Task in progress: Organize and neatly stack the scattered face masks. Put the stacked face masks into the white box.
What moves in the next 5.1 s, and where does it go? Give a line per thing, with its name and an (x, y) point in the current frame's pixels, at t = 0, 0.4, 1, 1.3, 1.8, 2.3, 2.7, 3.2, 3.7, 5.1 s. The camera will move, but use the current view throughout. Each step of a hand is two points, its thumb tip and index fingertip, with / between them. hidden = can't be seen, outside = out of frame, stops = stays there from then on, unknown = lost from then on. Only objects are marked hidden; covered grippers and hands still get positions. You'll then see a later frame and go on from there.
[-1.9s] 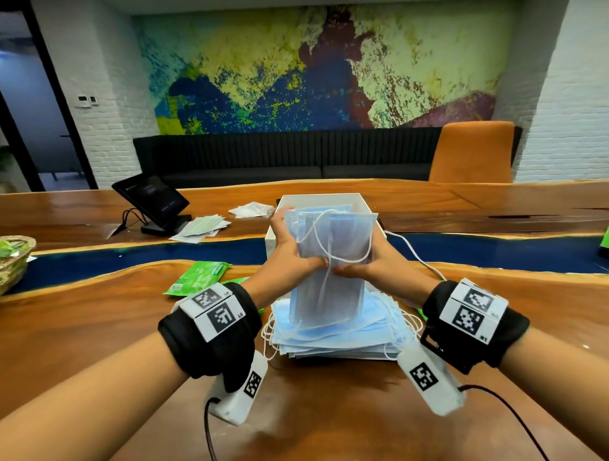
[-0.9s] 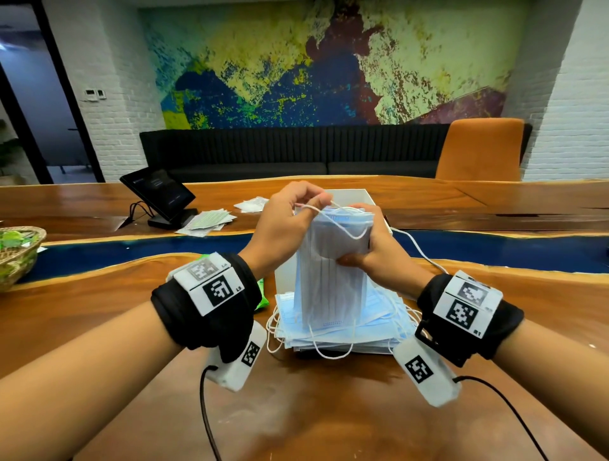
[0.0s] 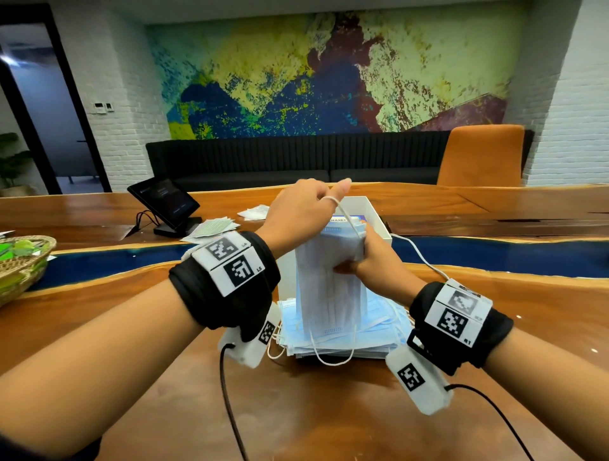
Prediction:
bunch of blue face masks: (330, 276) (338, 269) (337, 255) (330, 244) (349, 246) (348, 298) (346, 303) (336, 243) (326, 188) (364, 169)
left hand: (349, 178)/(331, 213) (351, 204)/(344, 202) (340, 147)/(342, 152) (337, 163)/(337, 149) (323, 198)/(305, 172) (324, 286)/(325, 272) (320, 291)/(324, 281) (307, 231)/(315, 216) (294, 185)/(307, 178) (300, 229)/(309, 231)
right hand: (336, 266)/(334, 225) (342, 258)/(335, 235) (342, 257)/(339, 237) (344, 263)/(342, 257) (374, 226)/(373, 229) (349, 272)/(348, 266) (356, 309)/(354, 280) (355, 227)/(350, 215) (344, 181)/(340, 178) (386, 172)/(378, 168)

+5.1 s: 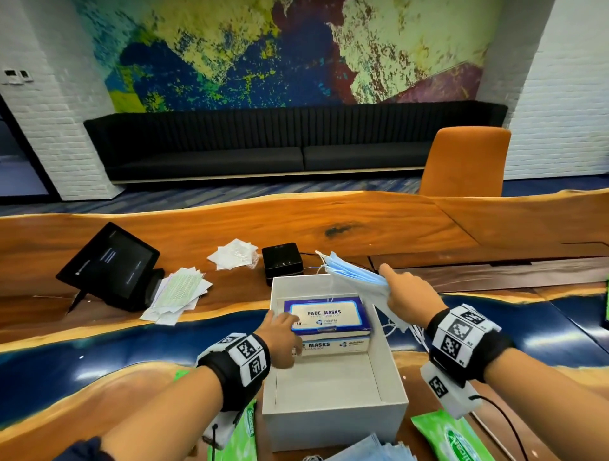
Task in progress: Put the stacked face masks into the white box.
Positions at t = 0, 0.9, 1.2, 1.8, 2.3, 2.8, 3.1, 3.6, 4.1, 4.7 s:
bunch of blue face masks: (366, 280) (344, 273) (346, 285) (343, 318) (321, 314) (311, 319) (312, 320) (309, 325) (316, 312) (318, 315)
left hand: (291, 358)/(300, 347) (303, 334)/(310, 308) (290, 325)/(306, 297) (292, 320)/(309, 291) (291, 319)/(314, 291) (302, 321)/(312, 290) (300, 326)/(312, 293) (301, 323)/(311, 294) (302, 320)/(308, 293) (302, 320)/(307, 289)
right hand: (394, 289)/(384, 281) (380, 279)/(378, 273) (385, 282)/(382, 277) (389, 303)/(375, 298) (362, 310)/(345, 298) (351, 326)/(328, 300) (357, 330)/(333, 308) (340, 305)/(326, 293) (340, 309)/(328, 297) (340, 314)/(334, 316)

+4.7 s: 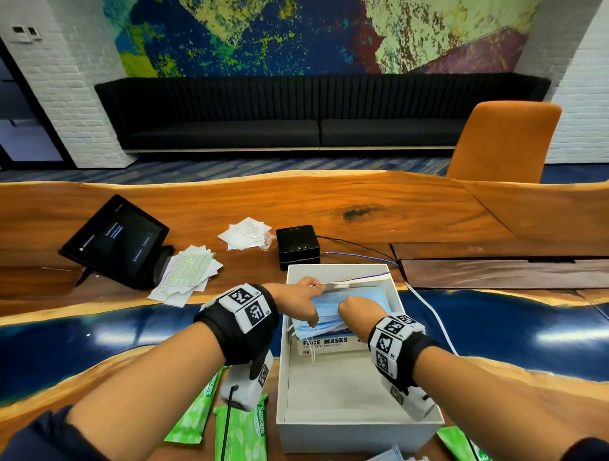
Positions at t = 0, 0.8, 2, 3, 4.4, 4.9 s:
bunch of blue face masks: (333, 312) (337, 320) (344, 318) (347, 313) (346, 316) (347, 323)
left hand: (316, 319)/(323, 283) (313, 345)/(321, 320) (318, 330)/(319, 324) (322, 312)/(323, 307) (320, 330)/(319, 321) (320, 361)/(319, 340)
right hand: (359, 313)/(350, 313) (354, 323)/(346, 316) (363, 327)/(357, 318) (362, 312)/(356, 302) (364, 321)/(356, 315) (372, 352)/(365, 340)

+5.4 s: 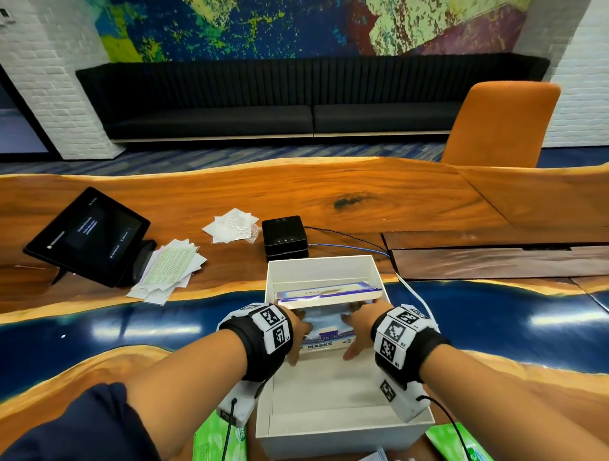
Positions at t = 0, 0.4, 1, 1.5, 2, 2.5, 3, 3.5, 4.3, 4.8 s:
left hand: (294, 357)/(302, 326) (279, 372)/(286, 344) unknown
right hand: (344, 357)/(345, 316) (342, 370)/(337, 327) unknown

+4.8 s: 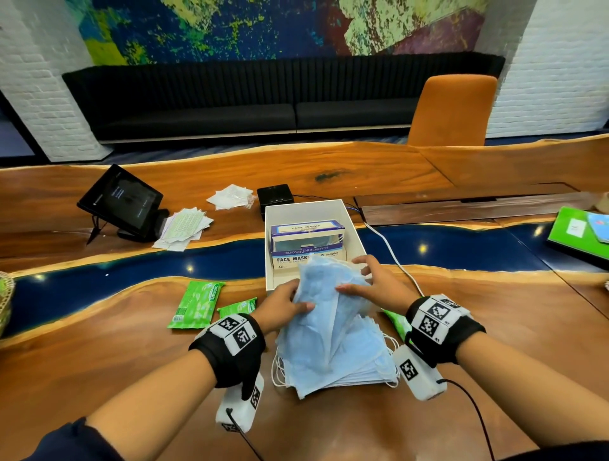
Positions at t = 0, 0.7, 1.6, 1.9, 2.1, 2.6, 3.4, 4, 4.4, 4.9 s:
bunch of blue face masks: (322, 314) (327, 305) (333, 308) (333, 310) (334, 311) (333, 313) (351, 274) (354, 285) (361, 276) (365, 238)
bunch of blue face masks: hidden hidden hidden hidden hidden hidden (336, 355) (339, 357) (332, 350) (321, 287)
left hand: (314, 302)/(314, 285) (322, 290)/(312, 266) (322, 301)/(312, 270) (321, 301)/(311, 268) (322, 302)/(314, 270) (320, 301)/(313, 275) (328, 320)/(323, 308) (319, 348)/(309, 321) (309, 334)/(309, 326) (316, 279)/(311, 265)
right hand: (338, 287)/(348, 269) (336, 302)/(332, 285) (339, 256)/(339, 254) (323, 276)/(324, 256) (323, 283)/(325, 277) (321, 258)/(327, 255) (347, 269)/(348, 266) (350, 277)/(349, 272) (356, 269)/(356, 264) (362, 228)/(361, 219)

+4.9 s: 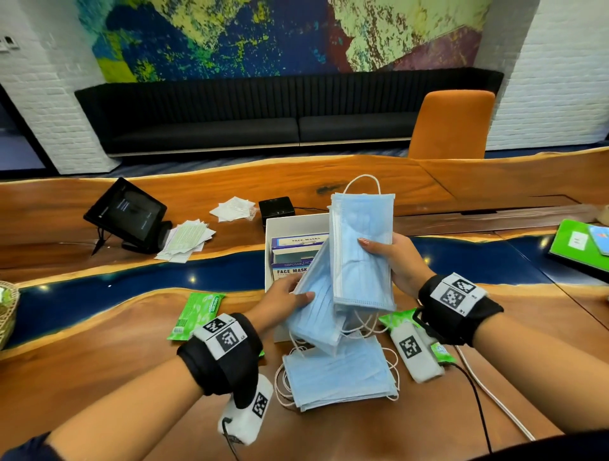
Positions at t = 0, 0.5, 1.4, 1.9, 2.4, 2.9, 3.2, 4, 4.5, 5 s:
bunch of blue face masks: (363, 251) (340, 263) (342, 235) (334, 212) (299, 218) (299, 239) (303, 252) (308, 248) stops
bunch of blue face masks: (319, 299) (307, 258) hidden hidden hidden hidden hidden hidden hidden hidden
face mask carton: (300, 257) (300, 257) (298, 247) (300, 242) (302, 235) stops
left hand: (314, 292)/(310, 278) (329, 280)/(325, 248) (287, 266)/(289, 268) (286, 265)/(292, 248) (284, 209)/(287, 224) (283, 233)/(293, 224) (273, 230)/(298, 215) (270, 231)/(293, 216) stops
right hand: (360, 241)/(358, 233) (336, 250)/(333, 240) (337, 222)/(344, 207) (328, 204)/(333, 190) (309, 211)/(301, 205) (309, 226)/(299, 228) (300, 242)/(297, 240) (309, 253)/(302, 249) (295, 270)/(284, 255) (320, 255)/(315, 255)

